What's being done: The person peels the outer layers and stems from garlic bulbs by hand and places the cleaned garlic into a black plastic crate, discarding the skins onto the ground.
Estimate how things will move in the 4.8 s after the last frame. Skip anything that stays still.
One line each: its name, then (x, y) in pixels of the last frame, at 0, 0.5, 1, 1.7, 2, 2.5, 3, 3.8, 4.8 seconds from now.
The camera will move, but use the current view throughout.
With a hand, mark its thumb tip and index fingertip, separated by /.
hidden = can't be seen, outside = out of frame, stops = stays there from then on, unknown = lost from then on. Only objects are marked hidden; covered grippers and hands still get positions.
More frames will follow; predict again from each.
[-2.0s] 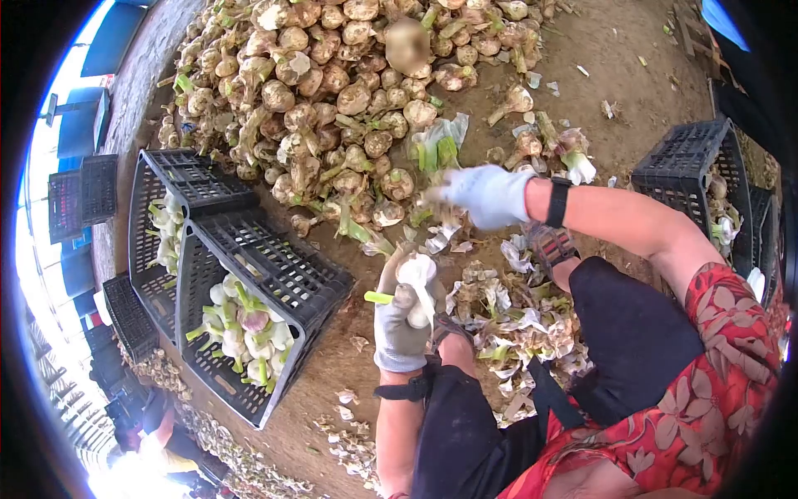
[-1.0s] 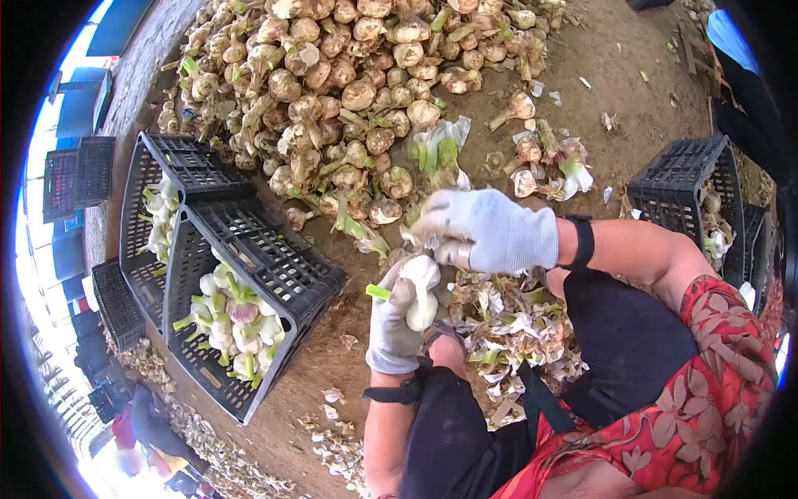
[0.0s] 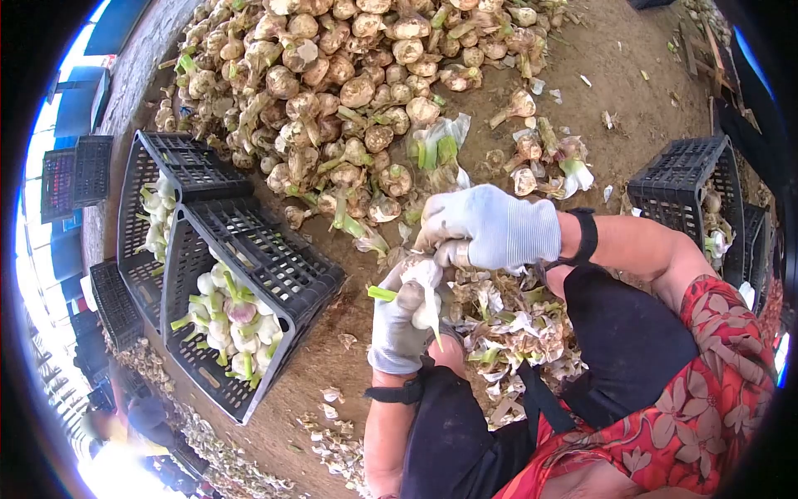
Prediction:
purple-tinged white garlic bulb: (421, 273) (457, 294) (437, 278) (418, 268) (414, 266) (424, 272) (429, 293) (420, 282) (405, 288)
small white garlic bulb with green stem: (420, 316) (442, 327) (433, 321) (425, 310) (432, 306) (431, 310) (430, 327) hidden (407, 328)
left hand: (413, 292)/(425, 262) (456, 312)/(458, 287) (428, 282)/(433, 260) (402, 277)/(403, 252) (411, 273)/(392, 253) (410, 283)/(405, 256) (417, 306)/(411, 274) (421, 298)/(405, 267) (392, 302)/(389, 266)
right hand: (444, 254)/(428, 245) (430, 254)/(420, 237) (432, 268)/(422, 255) (436, 257)/(422, 239) (437, 252)/(425, 241) (419, 227)/(414, 223) (423, 267)/(426, 271) (422, 262)/(412, 257) (410, 278)/(416, 274)

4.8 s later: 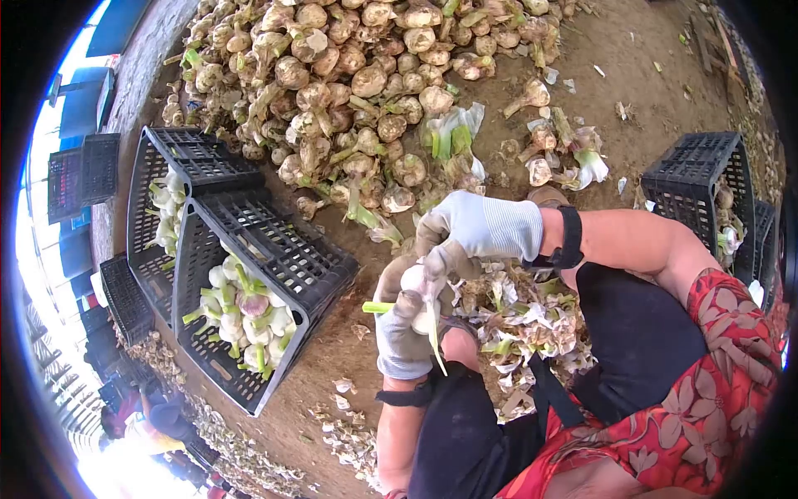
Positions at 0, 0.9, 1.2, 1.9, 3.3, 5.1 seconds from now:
purple-tinged white garlic bulb: (421, 281) (414, 270) (419, 278) (433, 293) hidden hidden
left hand: (409, 295)/(405, 258) (428, 283)/(400, 258) (400, 296)/(401, 250) (414, 302)/(420, 242) (454, 234)/(448, 221) (481, 258)/(443, 220)
right hand: (427, 271)/(432, 266) (434, 245)/(424, 241) (442, 220)/(429, 219) (457, 169)/(456, 163) (496, 159)/(495, 146) (461, 227)/(450, 221)

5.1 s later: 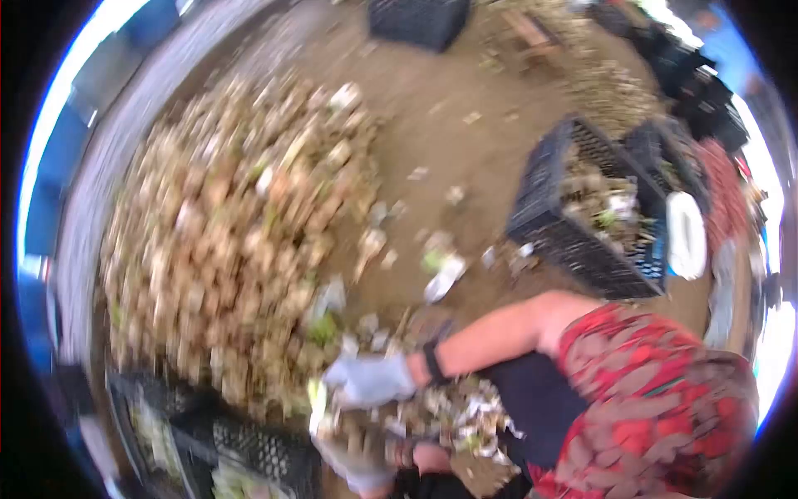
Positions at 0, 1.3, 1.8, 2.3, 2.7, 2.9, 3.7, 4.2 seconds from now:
white garlic bulb with short green stem: (324, 412) (348, 428) (331, 421) (320, 441) (312, 442) (312, 448) (309, 432) (320, 437)
left hand: (361, 418)/(331, 400) (351, 430)/(322, 416) (335, 430)/(322, 407) (325, 462)/(310, 424) (302, 457)/(298, 421) (294, 445)/(303, 423) (291, 442)/(304, 410) (302, 452)/(295, 429)
right hand: (341, 402)/(335, 400) (350, 351)/(347, 347) (349, 411)/(330, 401) (315, 388)/(314, 391) (315, 430)/(313, 426) (299, 406)/(293, 406) (326, 440)/(308, 432) (375, 417)/(347, 405)

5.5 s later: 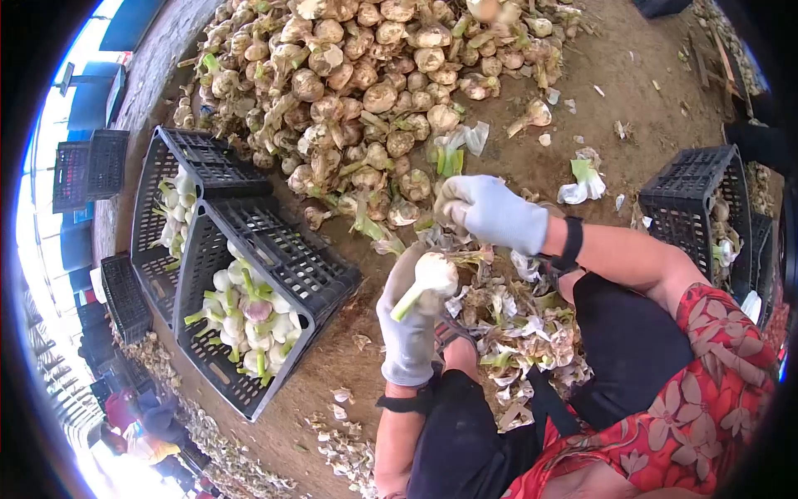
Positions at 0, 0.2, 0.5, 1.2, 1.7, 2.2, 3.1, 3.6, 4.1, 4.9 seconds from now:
white garlic bulb with short green stem: (434, 274) (418, 268) (421, 267) (424, 274) (406, 286) (391, 310) (437, 304) (446, 322) (441, 324) (427, 317)
garlic bulb with green stem: hidden hidden hidden hidden hidden hidden (427, 263) (438, 285) stops
left hand: (434, 285)/(412, 248) (434, 275)/(403, 250) (433, 274)/(403, 251) (441, 283)/(403, 257) (376, 275)/(398, 250) (366, 288)/(371, 269) (433, 270)/(417, 249) (453, 293)/(438, 267) (448, 298)/(428, 270) (401, 270)/(433, 260)
right hand: (447, 215)/(440, 214) (448, 265)/(435, 248) (441, 245)/(439, 237) (448, 259)/(441, 248) (433, 276)/(428, 266) (515, 225)/(510, 204) (446, 240)/(456, 237) (442, 274)/(435, 267) (449, 266)/(433, 248) (436, 269)/(415, 259)

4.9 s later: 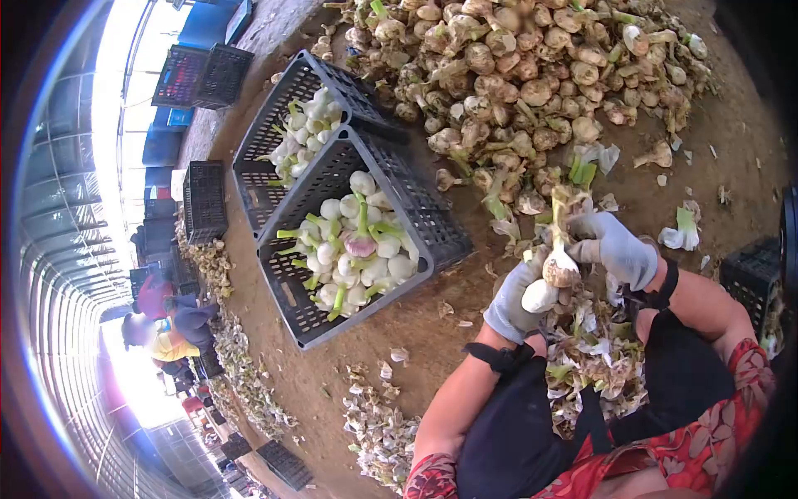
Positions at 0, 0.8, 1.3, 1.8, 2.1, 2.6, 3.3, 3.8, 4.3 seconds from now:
white garlic bulb with short green stem: (539, 297) (551, 277) (564, 292) (551, 298) (563, 304) (556, 309) (532, 284) (571, 284) hidden
garlic bulb with green stem: (561, 268) (543, 236) (568, 254) (560, 256) (581, 269) (577, 275) (579, 247) (580, 233) (567, 244)
left hand: (530, 247)/(560, 248) (524, 232)/(535, 223) (564, 256)/(573, 242) (558, 265)/(557, 242) (583, 281)/(580, 262) (577, 279)/(581, 266) (526, 243)/(533, 242) (576, 241)/(580, 234) (573, 251)/(560, 232)
right hand: (568, 253)/(549, 240) (567, 228)/(568, 216) (582, 177)/(579, 175) (577, 252)/(568, 220) (568, 244)/(557, 223) (552, 241)/(535, 223) (589, 237)/(553, 206) (585, 234)/(569, 182) (574, 225)/(574, 187)

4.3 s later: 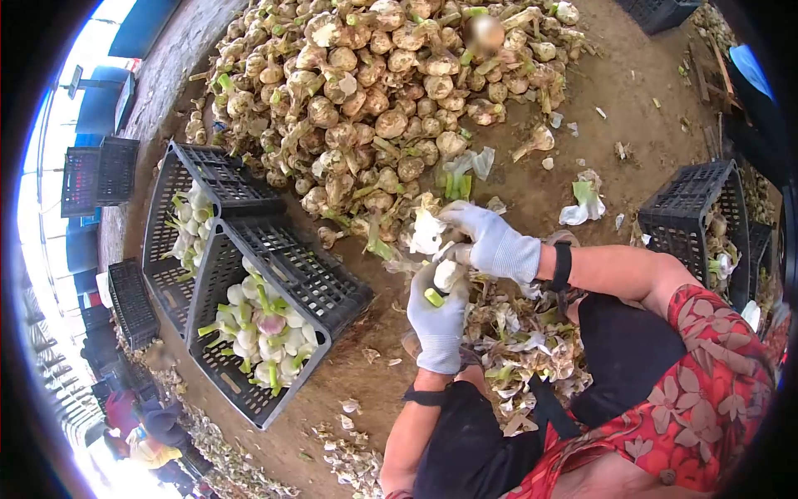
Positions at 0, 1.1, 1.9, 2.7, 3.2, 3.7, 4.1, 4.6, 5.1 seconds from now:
garlic bulb with long green stem: hidden hidden (445, 251) (443, 250) (441, 249) (431, 288) (420, 284) (433, 279) (428, 291)
left hand: (458, 280)/(439, 265) (358, 215)/(344, 200) (437, 276)/(432, 260) (511, 240)/(504, 223) (444, 260)/(436, 237) (448, 293)/(413, 267) (389, 273)/(432, 266) (417, 291)/(417, 257) (393, 277)/(422, 244)
right hand: (450, 256)/(441, 218) (518, 324)/(517, 314) (495, 399)/(494, 375) (511, 279)/(479, 245) (437, 246)/(434, 238) (427, 264)/(429, 271) (444, 264)/(431, 254) (453, 248)/(449, 257) (482, 240)/(455, 206)

